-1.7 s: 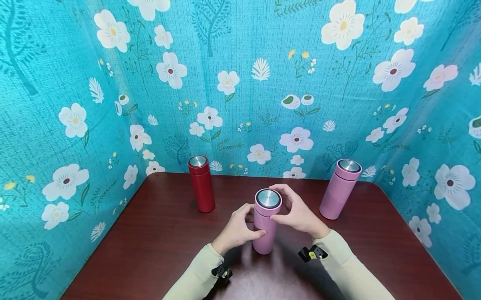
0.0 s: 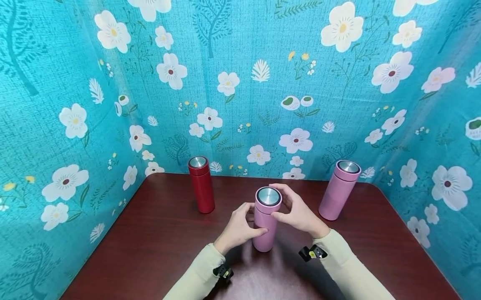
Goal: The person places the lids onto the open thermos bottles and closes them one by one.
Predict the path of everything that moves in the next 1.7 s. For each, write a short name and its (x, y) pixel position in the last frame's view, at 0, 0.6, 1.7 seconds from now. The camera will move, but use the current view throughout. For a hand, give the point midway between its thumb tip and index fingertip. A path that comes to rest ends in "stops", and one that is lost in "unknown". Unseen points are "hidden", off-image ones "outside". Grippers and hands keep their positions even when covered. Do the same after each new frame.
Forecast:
pink thermos bottle: (265, 230) (266, 222) (269, 202)
pink thermos lid with silver top: (268, 200) (269, 192) (272, 174)
left hand: (269, 218) (270, 210) (272, 191)
right hand: (274, 200) (275, 192) (279, 172)

